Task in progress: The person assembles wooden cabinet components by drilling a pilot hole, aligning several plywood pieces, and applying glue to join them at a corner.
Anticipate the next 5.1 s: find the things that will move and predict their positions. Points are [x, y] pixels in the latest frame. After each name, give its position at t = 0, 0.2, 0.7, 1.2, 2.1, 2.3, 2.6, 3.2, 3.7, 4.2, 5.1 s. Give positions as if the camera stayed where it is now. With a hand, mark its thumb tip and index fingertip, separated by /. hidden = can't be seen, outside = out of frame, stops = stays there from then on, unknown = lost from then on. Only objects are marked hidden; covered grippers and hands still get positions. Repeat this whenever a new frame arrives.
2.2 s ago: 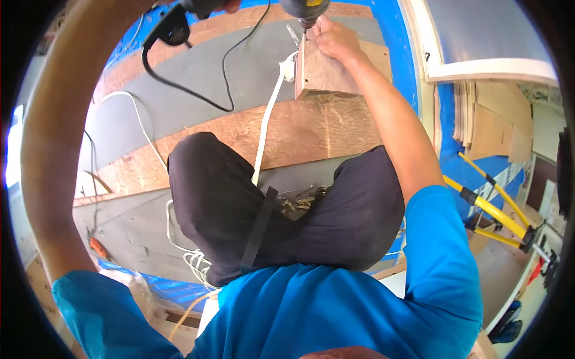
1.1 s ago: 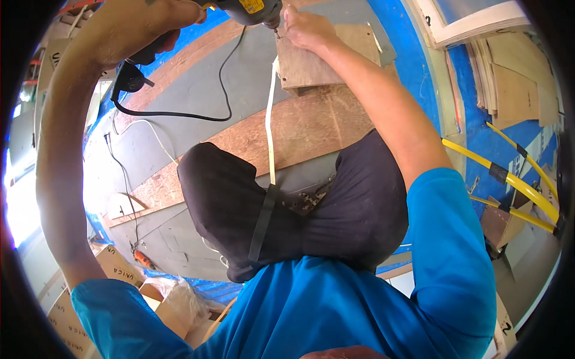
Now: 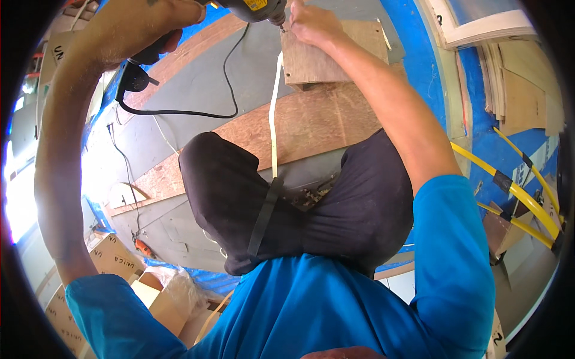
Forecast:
gray and yellow corded drill: [243, 8] [247, 10] [152, 37] [195, 105] [194, 111] stops
L-shaped plywood piece: [329, 57] [331, 59] [326, 61] [320, 66] hidden hidden hidden hidden hidden hidden hidden
left hand: [195, 17]/outside [209, 18]/outside [132, 61]/[146, 55] [191, 122]/[201, 115] unknown
right hand: [294, 18]/[301, 2] [296, 24]/[304, 6] [293, 25]/[303, 17] [271, 34]/[296, 37] unknown

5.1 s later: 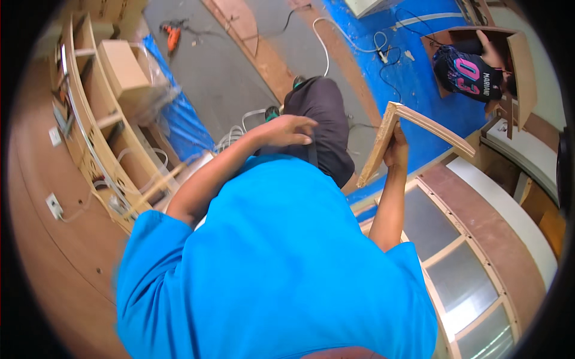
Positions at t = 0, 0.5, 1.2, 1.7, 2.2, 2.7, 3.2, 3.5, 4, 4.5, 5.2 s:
L-shaped plywood piece: [397, 117] [387, 72] [395, 104] [369, 28] outside outside outside outside outside outside outside
left hand: [306, 142]/[317, 124] [171, 116]/[174, 117] outside outside outside outside outside outside outside unknown
right hand: [400, 122]/[389, 114] [401, 65]/[391, 68] [409, 101]/[401, 104] [370, 24]/[364, 27] outside outside outside outside outside outside outside

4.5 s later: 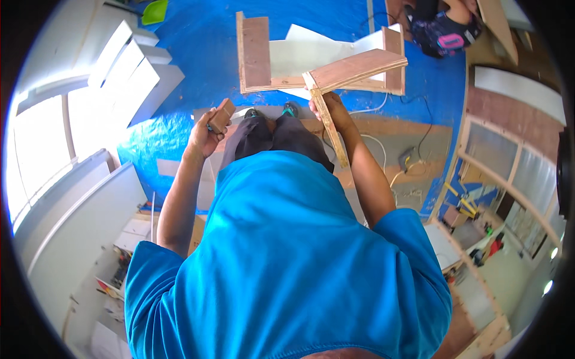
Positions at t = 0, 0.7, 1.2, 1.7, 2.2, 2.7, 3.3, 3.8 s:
L-shaped plywood piece: [334, 83] [265, 80] [248, 63] [246, 62] [253, 64] [252, 60] [251, 66] [258, 63]
small brown sanding block: [221, 117] [207, 111] [192, 71] [206, 70] [214, 81] [216, 69] [224, 74] [230, 69]
left hand: [210, 109]/[223, 109] [210, 111]/[221, 100] [207, 74]/[211, 68] [218, 73]/[222, 73] [214, 84]/[226, 84] [225, 72]/[229, 77] [230, 76]/[233, 80] [234, 73]/[237, 81]
right hand: [317, 91]/[308, 97] [263, 87]/[261, 81] [244, 75]/[246, 73] [244, 73]/[248, 83] [255, 90]/[259, 87] [251, 89]/[250, 85] stops

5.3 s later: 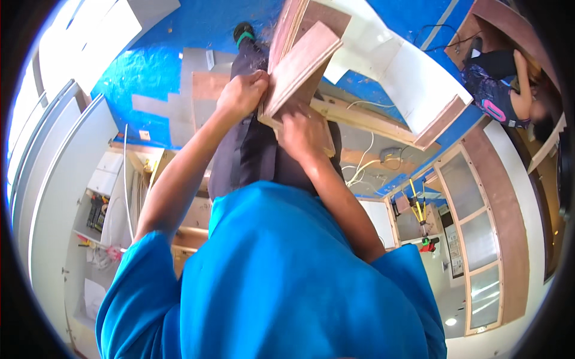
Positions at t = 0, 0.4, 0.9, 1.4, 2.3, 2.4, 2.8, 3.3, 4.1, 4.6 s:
small brown sanding block: [263, 83] [260, 89] [255, 105] [257, 76] [264, 87] [257, 106] [257, 103] [257, 80] stops
left hand: [262, 84]/[262, 91] [262, 87]/[264, 90] [258, 98]/[259, 102] [261, 76]/[259, 82] [261, 88]/[259, 97] [264, 96]/[262, 108] [264, 94]/[261, 106] [261, 81]/[261, 82] [259, 77]/[260, 75] [263, 79]/[261, 78]

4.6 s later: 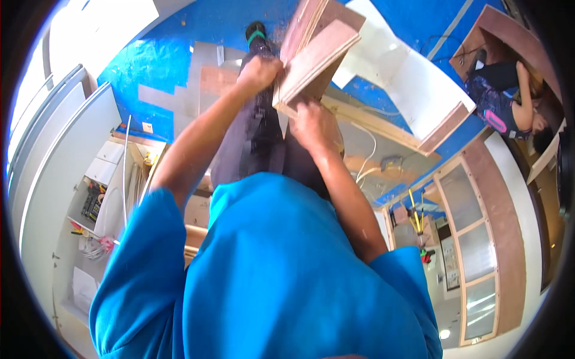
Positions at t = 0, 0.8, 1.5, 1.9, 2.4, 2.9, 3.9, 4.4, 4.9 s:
L-shaped plywood piece: [314, 68] [316, 66] [324, 66] [315, 69] [305, 72] [317, 71] [344, 110] [462, 125] [422, 135]
small brown sanding block: [277, 68] [263, 71] [286, 77] [278, 75] [274, 70] [276, 90] [189, 54] [388, 94] [292, 235]
left hand: [282, 70]/[280, 71] [264, 71]/[265, 76] [283, 74]/[286, 76] [280, 70]/[278, 74] [276, 72]/[267, 74] [281, 89]/[280, 99] [190, 50]/[195, 60] [356, 141]/[421, 84] [281, 291]/[343, 169]
right hand: [297, 114]/[295, 98] [292, 108]/[300, 102] [298, 113]/[304, 110] [295, 113]/[292, 102] [296, 113]/[291, 99] [296, 113]/[296, 95] [348, 134]/[352, 109] [483, 178]/[485, 143] [461, 143]/[434, 145]

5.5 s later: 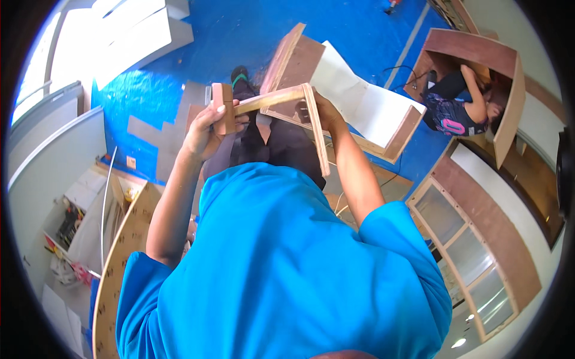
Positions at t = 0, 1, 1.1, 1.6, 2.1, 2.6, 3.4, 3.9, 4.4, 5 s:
L-shaped plywood piece: [289, 103] [263, 107] [261, 108] [259, 110] [259, 116] [267, 111] [258, 119] [267, 110] [267, 122] [262, 124]
small brown sanding block: [223, 109] [218, 127] [219, 127] [220, 129] [219, 112] [258, 105] [261, 91] [257, 109] [262, 106] [265, 100]
left hand: [221, 112]/[237, 101] [218, 124]/[227, 120] [218, 124]/[228, 120] [220, 128]/[228, 124] [228, 114]/[221, 117] [268, 111]/[261, 106] [261, 86]/[264, 90] [257, 112]/[255, 107] [265, 100]/[266, 109] [265, 97]/[267, 99]
right hand: [311, 86]/[296, 98] [284, 95]/[281, 88] [276, 104]/[273, 96] [277, 114]/[273, 97] [279, 119]/[279, 96] [274, 129]/[275, 103] stops

